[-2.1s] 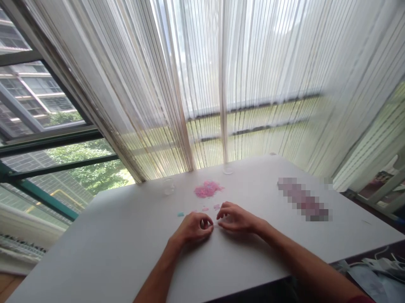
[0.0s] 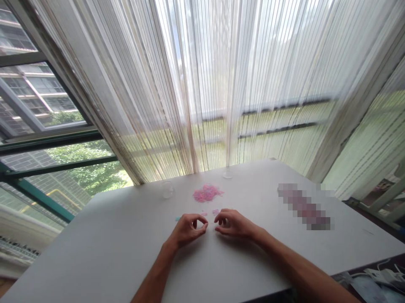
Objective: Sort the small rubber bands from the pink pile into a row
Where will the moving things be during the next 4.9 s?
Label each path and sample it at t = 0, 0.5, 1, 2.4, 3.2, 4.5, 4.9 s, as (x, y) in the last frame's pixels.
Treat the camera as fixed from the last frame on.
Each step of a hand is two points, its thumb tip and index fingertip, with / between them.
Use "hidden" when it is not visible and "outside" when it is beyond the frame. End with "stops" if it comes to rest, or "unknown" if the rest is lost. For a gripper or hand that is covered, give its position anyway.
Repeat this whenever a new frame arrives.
small pink rubber band: (211, 229) (215, 229) (219, 230) (214, 223) (203, 215) stops
small yellow rubber band: hidden hidden hidden hidden (217, 220) (217, 230) (217, 225)
left hand: (207, 225)/(208, 226) (212, 225)/(213, 221) (216, 232)/(217, 232) (212, 225)/(214, 224) (201, 216)/(203, 215) (201, 215)/(203, 214) (212, 229)/(215, 223)
right hand: (218, 230)/(216, 225) (222, 218)/(221, 220) (235, 206)/(234, 208) (219, 223)/(218, 224) (219, 221)/(217, 223) (221, 231)/(218, 231) (220, 225)/(218, 226)

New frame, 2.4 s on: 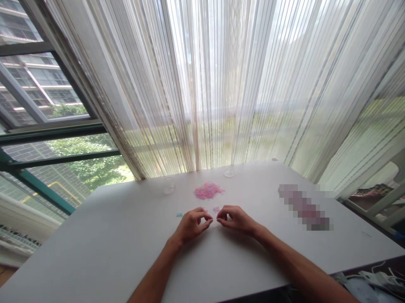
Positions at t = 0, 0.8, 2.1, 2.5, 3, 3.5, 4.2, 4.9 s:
small pink rubber band: (214, 220) (203, 211) stops
small yellow rubber band: hidden (217, 218) (216, 227) (216, 222) (217, 221) (218, 218) (214, 218) (232, 205)
left hand: (212, 222)/(213, 221) (201, 212)/(203, 212) (201, 212)/(203, 211) (211, 226)/(214, 220) (211, 224)/(213, 224) (191, 207)/(192, 207) (209, 221)/(211, 221) (199, 213)/(200, 211)
right hand: (219, 220)/(218, 222) (219, 219)/(217, 220) (221, 228)/(218, 228) (220, 222)/(217, 223) (220, 221)/(217, 223) (223, 220)/(220, 222) (218, 219)/(215, 219) (234, 204)/(233, 206)

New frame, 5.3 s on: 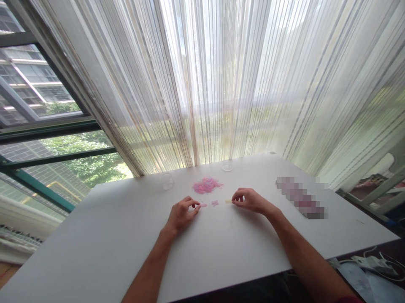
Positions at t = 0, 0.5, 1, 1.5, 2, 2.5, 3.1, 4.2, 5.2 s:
small pale pink rubber band: hidden hidden hidden hidden hidden (211, 178) (211, 174) (210, 208) (215, 203)
left hand: (199, 206)/(200, 206) (199, 208)/(201, 208) (200, 208)/(202, 208) (200, 207)/(201, 208) (200, 186)/(203, 182) (208, 179)/(212, 178) (208, 175)/(210, 175) (207, 209)/(208, 208) (205, 206)/(207, 205)
right hand: (234, 202)/(234, 204) (235, 202)/(234, 204) (236, 209)/(230, 210) (236, 205)/(231, 206) (233, 195)/(230, 197) (233, 191)/(229, 191) (234, 188)/(230, 189) (216, 209)/(214, 210) (219, 206)/(215, 207)

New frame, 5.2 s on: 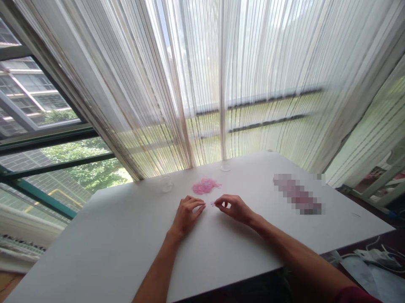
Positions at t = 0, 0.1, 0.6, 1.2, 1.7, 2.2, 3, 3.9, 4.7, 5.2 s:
left hand: (205, 206)/(206, 206) (206, 208)/(208, 207) (211, 210)/(211, 207) (182, 211)/(186, 206) (175, 219)/(173, 222) (177, 215)/(179, 207) (179, 213)/(181, 211) (212, 207)/(211, 203) (209, 208)/(210, 207) (209, 209)/(211, 207)

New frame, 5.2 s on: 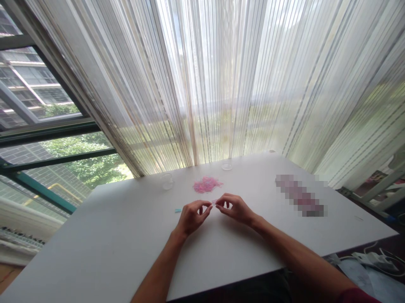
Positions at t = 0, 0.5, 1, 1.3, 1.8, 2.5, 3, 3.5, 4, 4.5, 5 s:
small pale pink rubber band: (214, 204) (214, 204) (201, 196) (186, 191) (194, 197) (213, 207) (213, 207) hidden hidden hidden hidden
left hand: (211, 208)/(212, 206) (210, 208)/(212, 206) (200, 199)/(201, 198) (185, 193)/(185, 193) (193, 199)/(193, 199) (210, 207)/(211, 208) (211, 209)/(212, 209) (202, 204)/(204, 205) (176, 213)/(176, 213) (174, 214)/(174, 214) (177, 212)/(178, 211)
right hand: (217, 206)/(216, 207) (218, 206)/(216, 206) (220, 200)/(219, 202) (224, 195)/(222, 197) (231, 185)/(230, 188) (216, 211)/(216, 209) (217, 208)/(216, 210) (217, 207)/(215, 206) (219, 205)/(216, 205) stops

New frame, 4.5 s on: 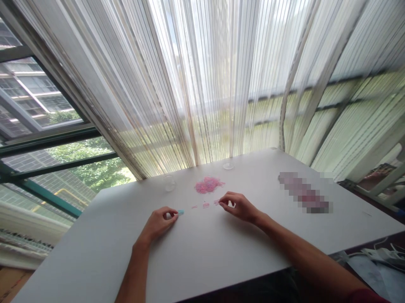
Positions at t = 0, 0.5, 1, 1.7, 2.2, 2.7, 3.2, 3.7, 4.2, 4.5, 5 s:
left hand: (177, 215)/(177, 215) (179, 213)/(181, 212) (180, 212)/(182, 212) (181, 212)/(182, 211) (184, 201)/(185, 200) (213, 184)/(216, 178) (212, 179)/(213, 180) (212, 180)/(212, 180) (217, 183)/(220, 182) stops
right hand: (222, 204)/(219, 206) (222, 203)/(220, 205) (231, 189)/(230, 191) (233, 185)/(231, 188) (232, 185)/(231, 187) (231, 185)/(229, 188) (231, 186)/(229, 187) (232, 186)/(229, 187) (225, 183)/(223, 184) stops

